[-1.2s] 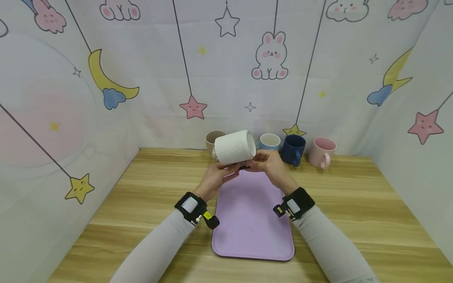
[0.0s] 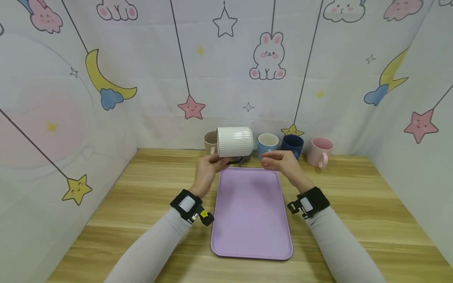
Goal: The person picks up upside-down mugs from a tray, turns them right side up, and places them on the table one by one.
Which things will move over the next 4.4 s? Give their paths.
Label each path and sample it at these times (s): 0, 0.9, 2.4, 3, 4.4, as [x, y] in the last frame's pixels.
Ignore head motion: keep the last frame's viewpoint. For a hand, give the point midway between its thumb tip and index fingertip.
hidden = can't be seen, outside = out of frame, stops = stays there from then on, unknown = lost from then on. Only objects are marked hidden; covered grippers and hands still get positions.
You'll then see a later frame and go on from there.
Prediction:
white ribbed mug with black handle: [235, 142] [202, 129] [187, 144] stops
left hand: [224, 157] [195, 145] [181, 154] [185, 152] [197, 148]
right hand: [258, 158] [274, 176] [273, 181] stops

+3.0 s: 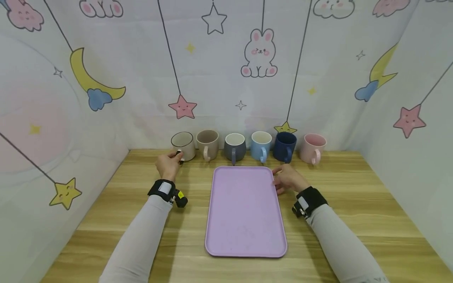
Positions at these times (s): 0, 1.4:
left hand: [178, 152] [189, 148]

